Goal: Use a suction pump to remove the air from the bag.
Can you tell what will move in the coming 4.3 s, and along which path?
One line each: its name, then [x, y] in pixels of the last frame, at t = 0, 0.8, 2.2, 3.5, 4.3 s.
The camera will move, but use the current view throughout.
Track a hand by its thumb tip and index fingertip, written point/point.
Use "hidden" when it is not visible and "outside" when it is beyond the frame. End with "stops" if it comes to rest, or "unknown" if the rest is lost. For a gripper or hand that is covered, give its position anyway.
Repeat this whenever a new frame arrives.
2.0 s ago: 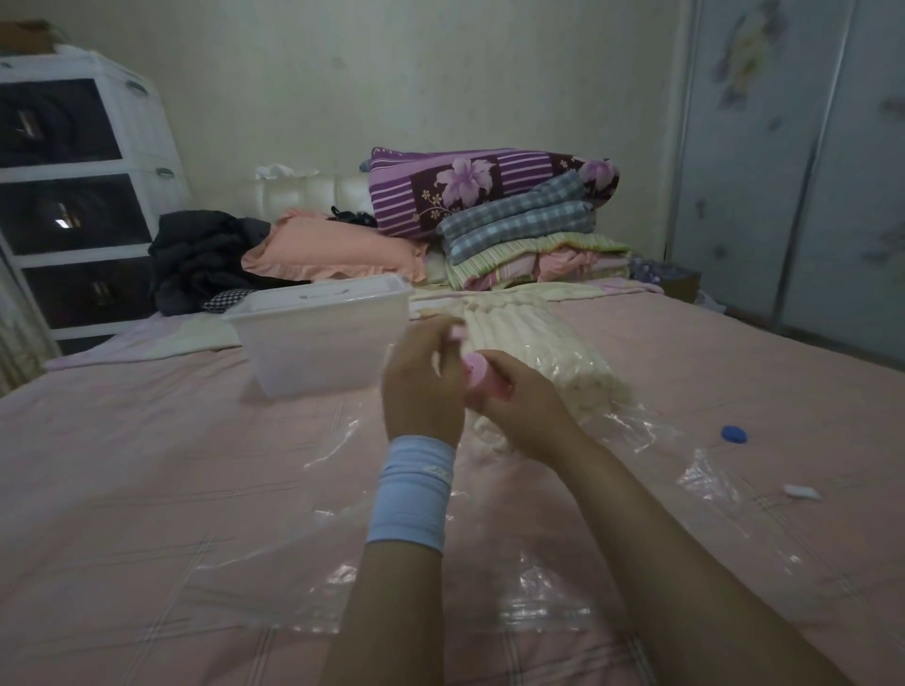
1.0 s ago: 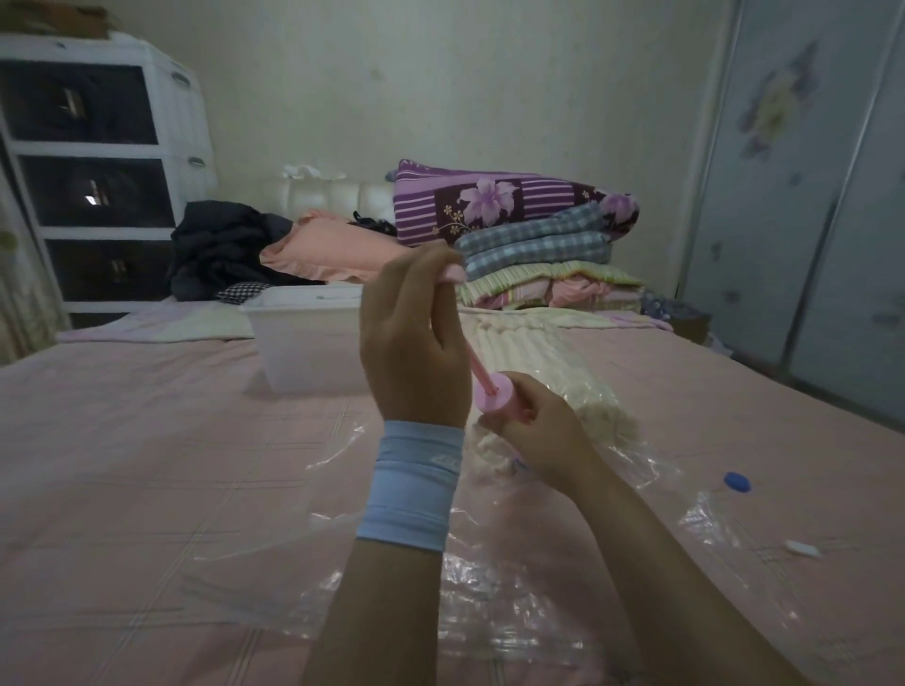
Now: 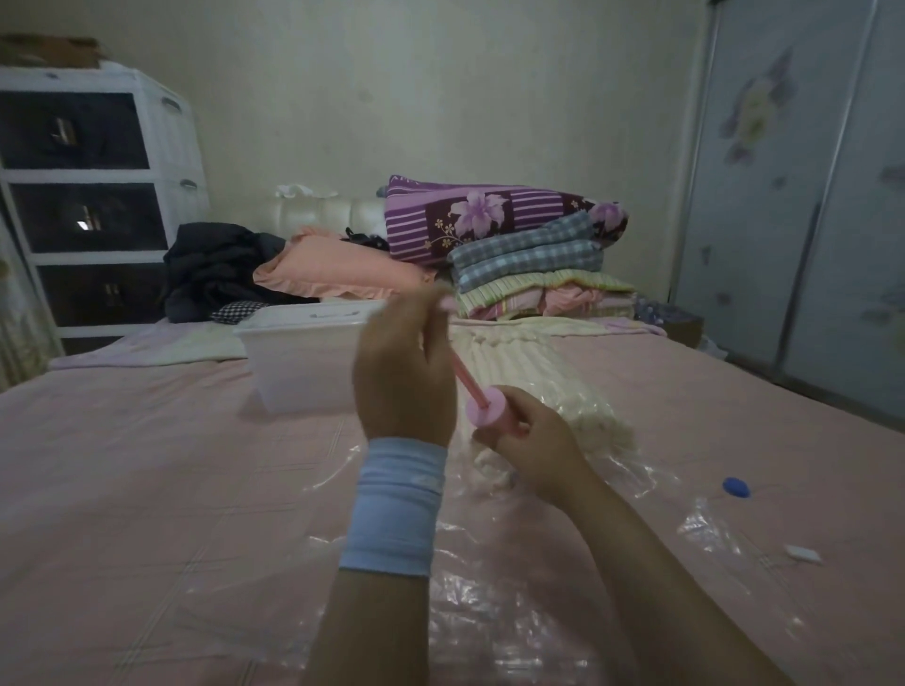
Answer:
pink hand suction pump: [489, 409] [488, 416] [491, 414] [506, 408] [547, 539]
left hand: [441, 300]/[446, 287] [431, 321]/[440, 307] [460, 363]/[468, 345] [486, 358]/[490, 340] [434, 425]/[446, 419]
right hand: [475, 433]/[481, 397] [468, 440]/[477, 399] [468, 434]/[477, 396] [479, 425]/[487, 391] [564, 477]/[500, 458]

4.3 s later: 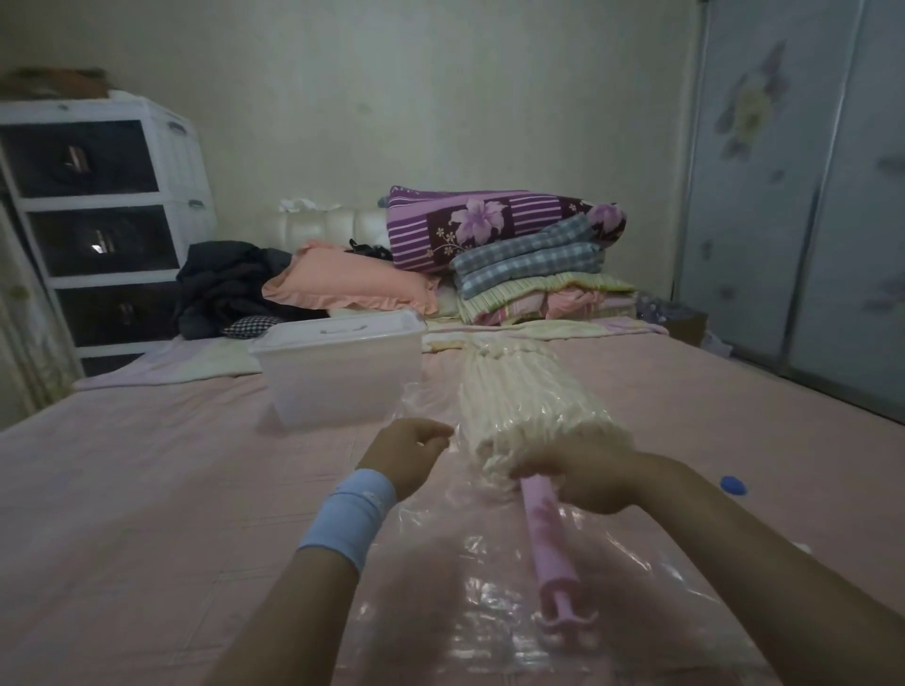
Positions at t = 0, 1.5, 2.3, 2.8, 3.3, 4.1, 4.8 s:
clear vacuum bag with cream knit garment: [502, 467] [487, 461] [492, 438] [498, 482] [490, 488] [498, 496] [538, 515]
left hand: [442, 438]/[454, 432] [381, 426]/[379, 434] [388, 509]/[351, 448] [446, 463]/[425, 428] [433, 483]/[422, 424] [434, 558]/[419, 551] [545, 562]/[520, 508]
right hand: [566, 484]/[505, 468] [422, 408]/[411, 383] [409, 489]/[407, 435] [465, 478]/[451, 411] [450, 458]/[444, 402] [433, 587]/[454, 515] [609, 506]/[576, 494]

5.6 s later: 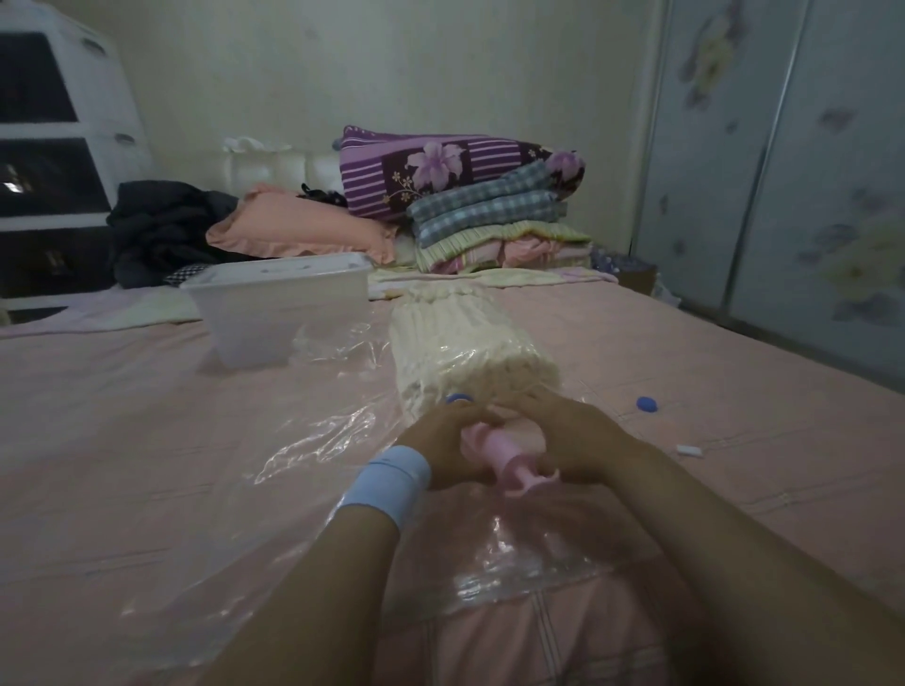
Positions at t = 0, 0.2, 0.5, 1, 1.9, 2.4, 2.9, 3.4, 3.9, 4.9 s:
pink hand suction pump: [502, 448] [497, 372] [479, 361] [477, 355] [484, 357] [477, 360] stops
left hand: [500, 476]/[505, 417] [507, 398]/[501, 360] [504, 379]/[496, 342] [506, 375]/[496, 350] [507, 383]/[500, 342] [497, 383]/[491, 345] [494, 385]/[487, 349] stops
right hand: [513, 461]/[491, 395] [501, 389]/[509, 334] [489, 345]/[479, 325] [492, 321]/[479, 316] [520, 274]/[501, 255] [501, 284]/[484, 263] [492, 296]/[474, 279] [490, 294]/[468, 274] [483, 282]/[465, 260] [495, 283]/[478, 268]

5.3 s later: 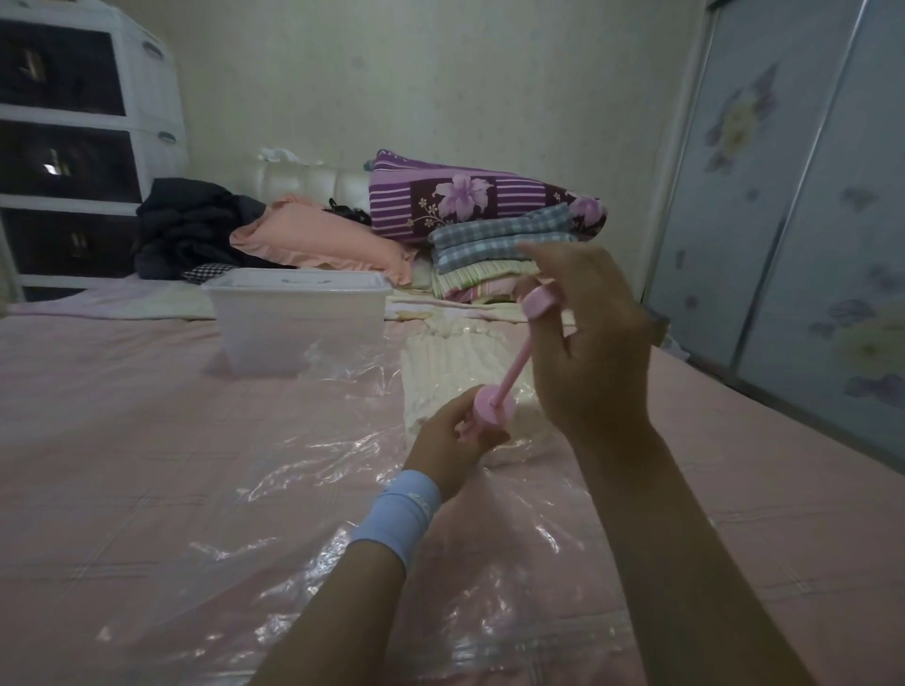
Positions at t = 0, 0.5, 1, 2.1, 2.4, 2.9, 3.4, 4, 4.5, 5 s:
pink hand suction pump: [495, 405] [489, 401] [487, 402] [484, 405] [470, 410] [472, 416] [477, 419] [484, 404] [471, 415] [445, 400]
left hand: [508, 435]/[501, 389] [501, 435]/[495, 388] [504, 434]/[494, 387] [503, 435]/[497, 390] [490, 430]/[491, 399] [494, 432]/[497, 403] [499, 430]/[500, 402] [503, 425]/[502, 396] [479, 429]/[487, 386] [454, 357]/[453, 340]
right hand: [546, 276]/[534, 248] [532, 279]/[516, 255] [529, 282]/[518, 260] [527, 281]/[520, 260] [482, 390]/[453, 368] [488, 401]/[461, 371] [495, 403]/[467, 375] [505, 382]/[476, 363] [479, 400]/[459, 357] [424, 398]/[439, 343]

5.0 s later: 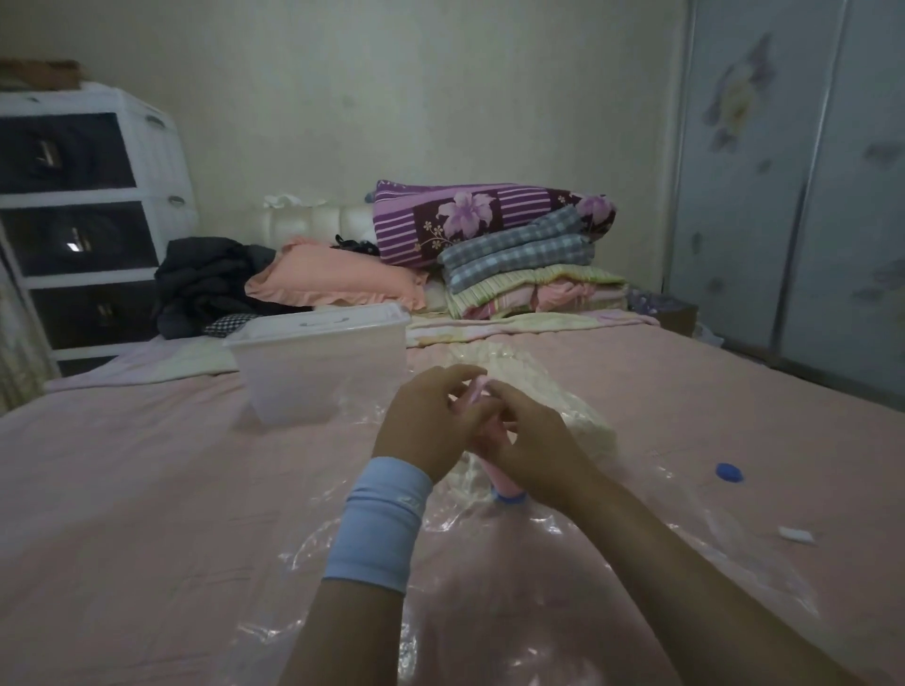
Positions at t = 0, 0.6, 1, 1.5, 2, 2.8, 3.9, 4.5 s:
pink hand suction pump: [489, 437] [454, 422] [457, 421] [457, 427] [452, 426] [456, 433] stops
left hand: [494, 390]/[489, 371] [380, 336]/[387, 315] [344, 302]/[349, 290] [358, 306]/[359, 291] [400, 349]/[405, 346] [391, 345]/[393, 332] [358, 321]/[361, 307] [373, 343]/[374, 326]
right hand: [466, 438]/[474, 375] [435, 450]/[442, 406] [440, 451]/[445, 411] [443, 457]/[448, 413] [438, 454]/[443, 414] [440, 459]/[448, 415] stops

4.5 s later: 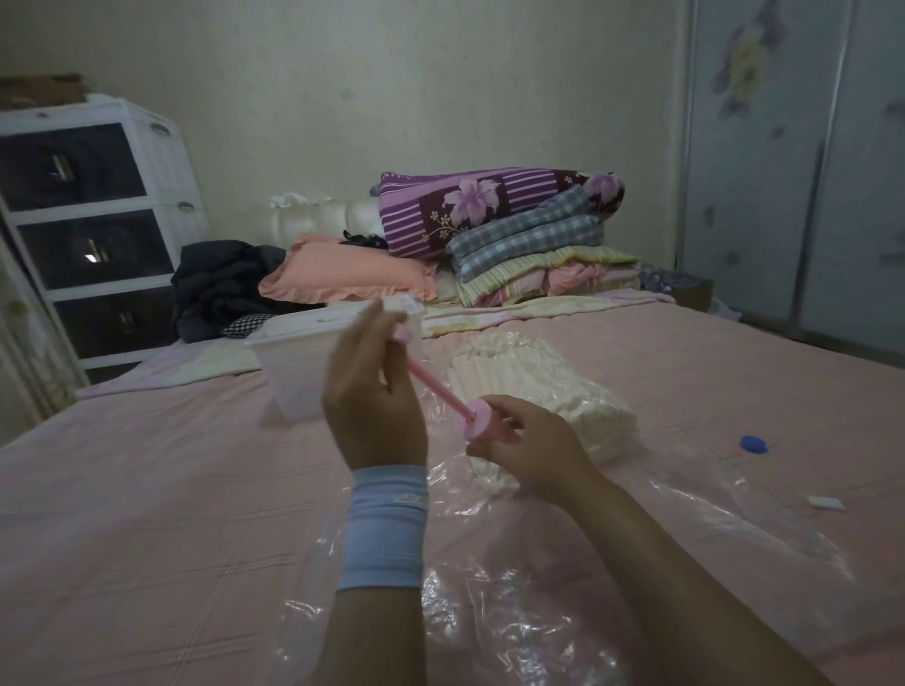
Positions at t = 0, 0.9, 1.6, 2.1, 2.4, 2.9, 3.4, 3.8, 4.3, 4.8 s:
left hand: [398, 331]/[398, 315] [418, 344]/[424, 329] [369, 306]/[369, 287] [395, 332]/[398, 318] [439, 384]/[448, 372] [396, 346]/[399, 330] [371, 312]/[372, 299] [441, 380]/[450, 372] [460, 402]/[467, 394] [440, 386]/[448, 365]

